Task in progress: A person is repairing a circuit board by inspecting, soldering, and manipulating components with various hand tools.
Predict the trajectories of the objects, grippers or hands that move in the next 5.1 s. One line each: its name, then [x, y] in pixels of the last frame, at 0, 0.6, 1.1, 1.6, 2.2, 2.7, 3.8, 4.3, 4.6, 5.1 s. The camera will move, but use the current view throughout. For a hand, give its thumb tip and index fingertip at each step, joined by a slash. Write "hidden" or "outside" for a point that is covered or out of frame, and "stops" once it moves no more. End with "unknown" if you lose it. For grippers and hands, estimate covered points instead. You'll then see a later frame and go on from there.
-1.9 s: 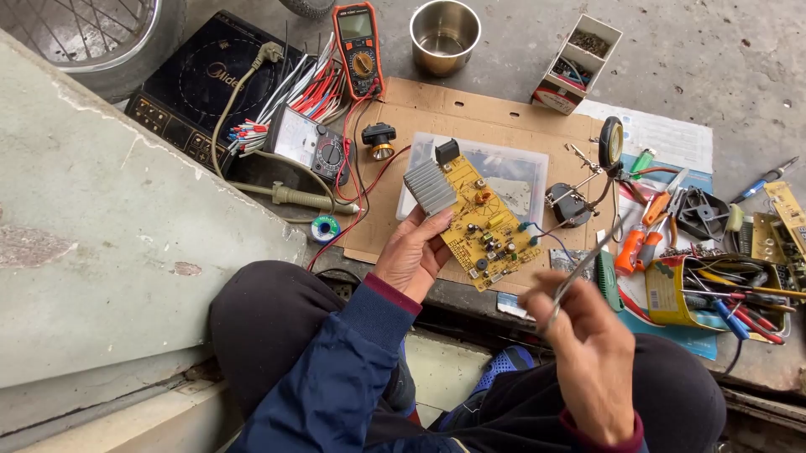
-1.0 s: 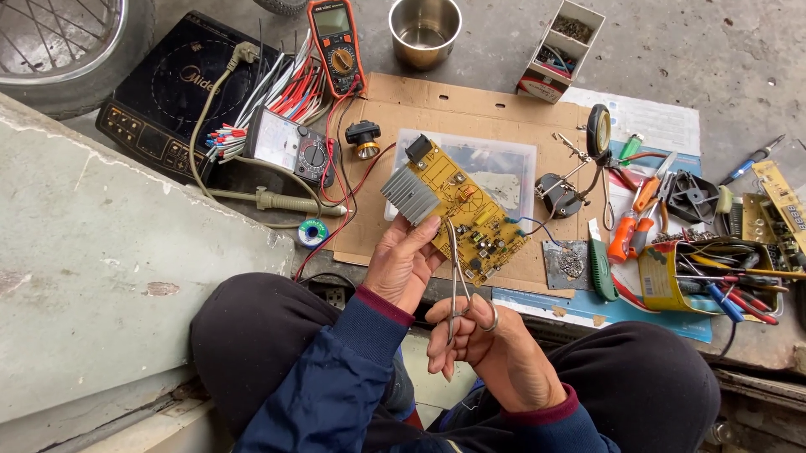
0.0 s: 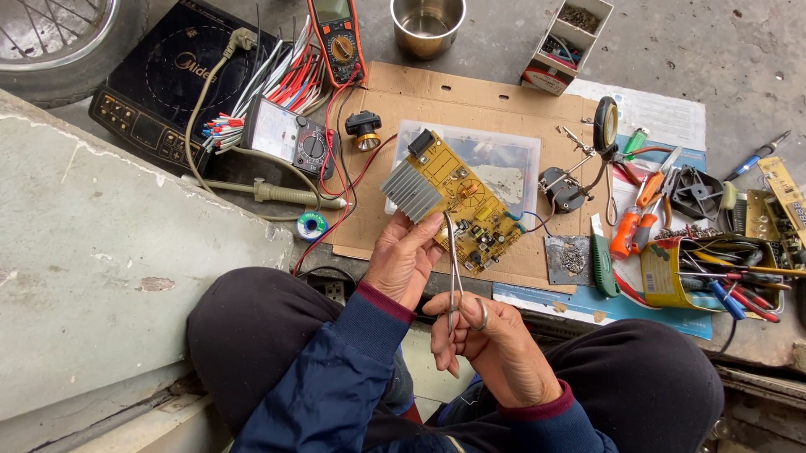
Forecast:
yellow and green circuit board with heatsink: [455, 201] [455, 201] [410, 205] [397, 206] [404, 207] [407, 200] [429, 192] [429, 182] [435, 185] [436, 187]
steel forceps: [453, 262] [463, 252] [477, 235] [496, 148] [503, 131] [505, 145] [496, 155] stops
left hand: [435, 223]/[432, 201] [433, 225]/[431, 202] [402, 221]/[398, 202] [394, 210]/[374, 196] [396, 210]/[376, 197] [392, 205]/[377, 192] [415, 204]/[401, 185] [424, 217]/[405, 197] [427, 221]/[414, 202] [425, 220]/[424, 207]
right hand: [471, 298]/[426, 309] [519, 280]/[462, 302] [476, 288]/[437, 287] [488, 178]/[509, 183] [505, 186]/[526, 172] [503, 201]/[530, 180] [539, 190]/[539, 190] [427, 215]/[433, 202] [434, 211]/[438, 203] [433, 210]/[437, 203]

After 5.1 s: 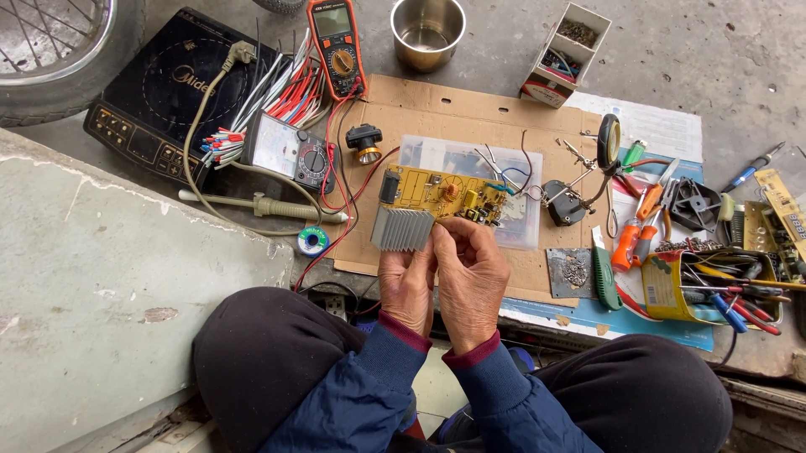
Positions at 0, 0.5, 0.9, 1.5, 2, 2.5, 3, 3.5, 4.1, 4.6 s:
yellow and green circuit board with heatsink: [440, 205] [441, 206] [441, 206] [441, 207] [439, 206] [440, 207] [440, 209] [439, 209] [442, 209] [460, 221]
left hand: [428, 238]/[427, 224] [426, 237]/[432, 228] [429, 234]/[438, 233] [431, 248]/[425, 233] [429, 245]/[431, 235] [425, 246]/[424, 232] [433, 234]/[414, 216] [435, 234]/[407, 212] [434, 234]/[406, 213] [438, 232]/[421, 209]
right hand: [437, 230]/[441, 223] [439, 230]/[443, 225] [440, 228]/[444, 223] [440, 230]/[442, 226] [440, 231]/[443, 226] [444, 232]/[443, 227] [453, 237]/[449, 226] [454, 251]/[453, 236] [456, 250]/[455, 238] [527, 220]/[514, 227]

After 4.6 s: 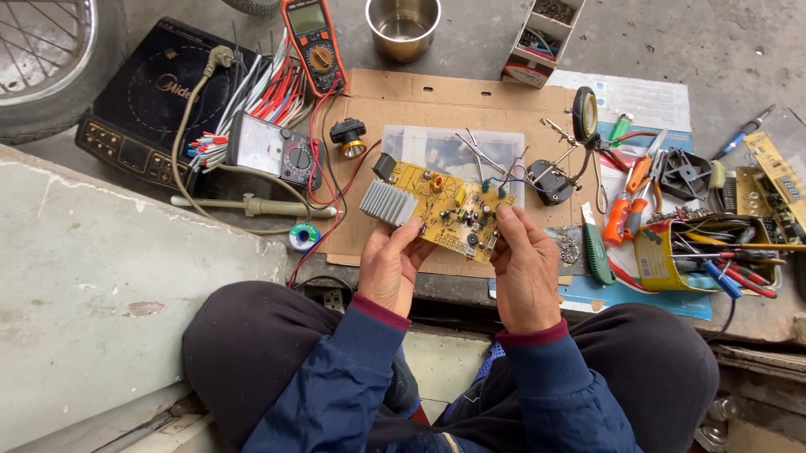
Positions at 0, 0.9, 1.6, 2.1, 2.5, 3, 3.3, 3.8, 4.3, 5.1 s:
yellow and green circuit board with heatsink: [438, 208] [452, 202] [423, 198] [418, 199] [418, 192] [412, 197] [418, 194] [417, 183] stops
orange soldering gun: hidden [655, 428] [655, 428] [655, 428] [655, 428] [659, 430] outside [667, 321] [626, 292] [634, 300]
left hand: [418, 221]/[402, 200] [425, 225]/[429, 201] [421, 229]/[421, 222] [416, 226]/[413, 218] [422, 216]/[420, 202] [415, 212]/[409, 206] [420, 209]/[415, 203] [420, 200]/[414, 192] [422, 202]/[416, 194] [423, 202]/[418, 197]
right hand: [501, 202]/[489, 210] [495, 182]/[488, 185] [716, 312]/[709, 297] outside outside [614, 388]/[595, 405] [663, 448]/outside [588, 326]/[590, 342] [571, 311]/[573, 330] [578, 315]/[579, 329]

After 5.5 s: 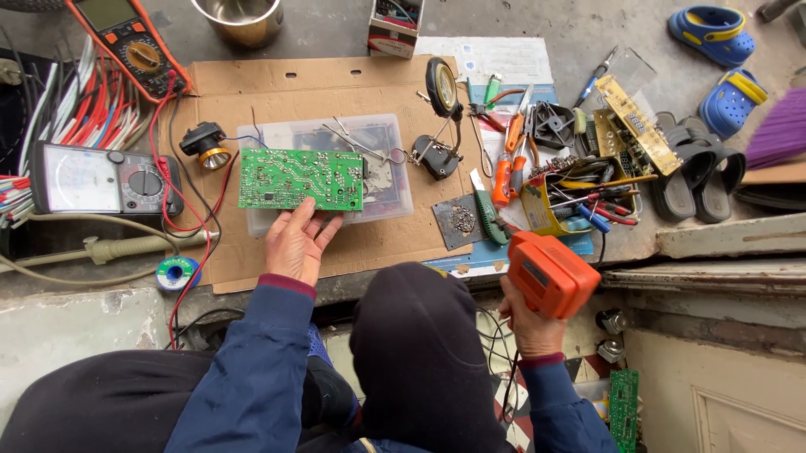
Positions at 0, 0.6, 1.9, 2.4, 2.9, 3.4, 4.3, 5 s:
yellow and green circuit board with heatsink: [301, 180] [310, 181] [313, 179] [313, 178] [314, 180] [314, 180] [302, 201] [308, 200]
orange soldering gun: [549, 274] [539, 151] [382, 232] [383, 230] [383, 231] [386, 231] [389, 236] [384, 242]
left hand: [313, 198]/[307, 197] [317, 207]/[319, 199] [322, 208]/[321, 208] [322, 208]/[321, 211] [322, 209]/[322, 210] [323, 208]/[323, 212] [311, 223]/[311, 225] [312, 221]/[316, 229]
right hand: [510, 277]/[520, 278] [492, 138]/[513, 111] [363, 254]/[372, 236] [364, 253]/[371, 237] [365, 253]/[372, 236] [365, 253]/[374, 233] [369, 259]/[377, 243] [369, 266]/[377, 248]

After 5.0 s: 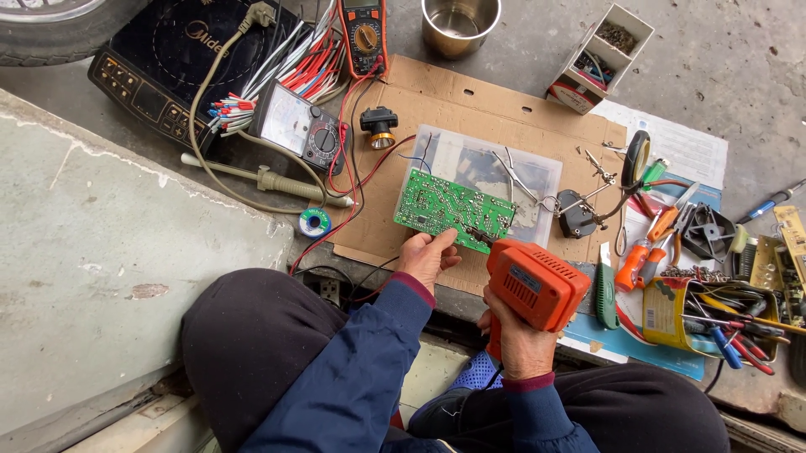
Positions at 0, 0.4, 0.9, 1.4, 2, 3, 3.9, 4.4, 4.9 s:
yellow and green circuit board with heatsink: [455, 211] [454, 210] [454, 211] [454, 212] [456, 210] [455, 212] [451, 211] [413, 173] [387, 159]
orange soldering gun: [533, 284] [530, 283] [528, 283] [530, 283] [530, 283] [547, 286] [558, 289] [563, 281] [518, 191]
left hand: [450, 232]/[448, 239] [450, 232]/[448, 236] [451, 233]/[449, 235] [451, 233]/[450, 236] [453, 234]/[450, 234] [451, 233]/[448, 232] [438, 226]/[437, 229] [407, 200]/[403, 194] [392, 186]/[380, 176]
right hand: [491, 296]/[503, 283] [487, 296]/[498, 283] [487, 294]/[497, 283] [487, 295]/[498, 282] [488, 295]/[499, 285] [499, 291]/[515, 276] [508, 291]/[525, 277] [525, 280]/[521, 276] [498, 189]/[485, 208]

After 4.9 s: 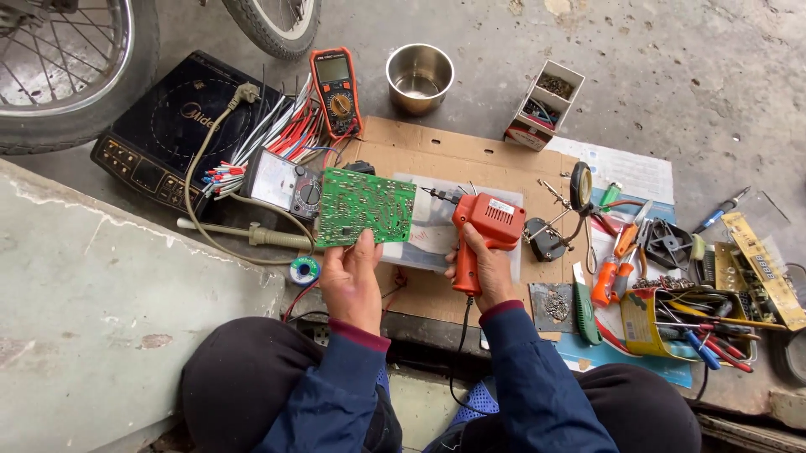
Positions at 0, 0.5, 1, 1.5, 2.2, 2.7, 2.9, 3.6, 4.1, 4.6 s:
yellow and green circuit board with heatsink: [365, 209] [445, 233] [454, 246] [443, 250] [421, 242] [413, 237] [410, 236] [413, 232] [414, 237] [411, 241]
left hand: [372, 232]/[361, 225] [408, 248]/[423, 234] [428, 264]/[446, 246] [419, 254]/[420, 229] [411, 257]/[401, 238] [401, 254]/[391, 238] [401, 256]/[389, 239] [405, 259]/[387, 238] [407, 262]/[390, 242] [412, 260]/[396, 240]
right hand: [470, 223]/[461, 241] [532, 233]/[478, 251] [491, 285]/[484, 266] [481, 296]/[480, 270] [479, 286]/[478, 261] [471, 291]/[469, 272] [470, 291]/[464, 279] [477, 281]/[469, 279] [520, 276]/[540, 264] [436, 265]/[433, 248]

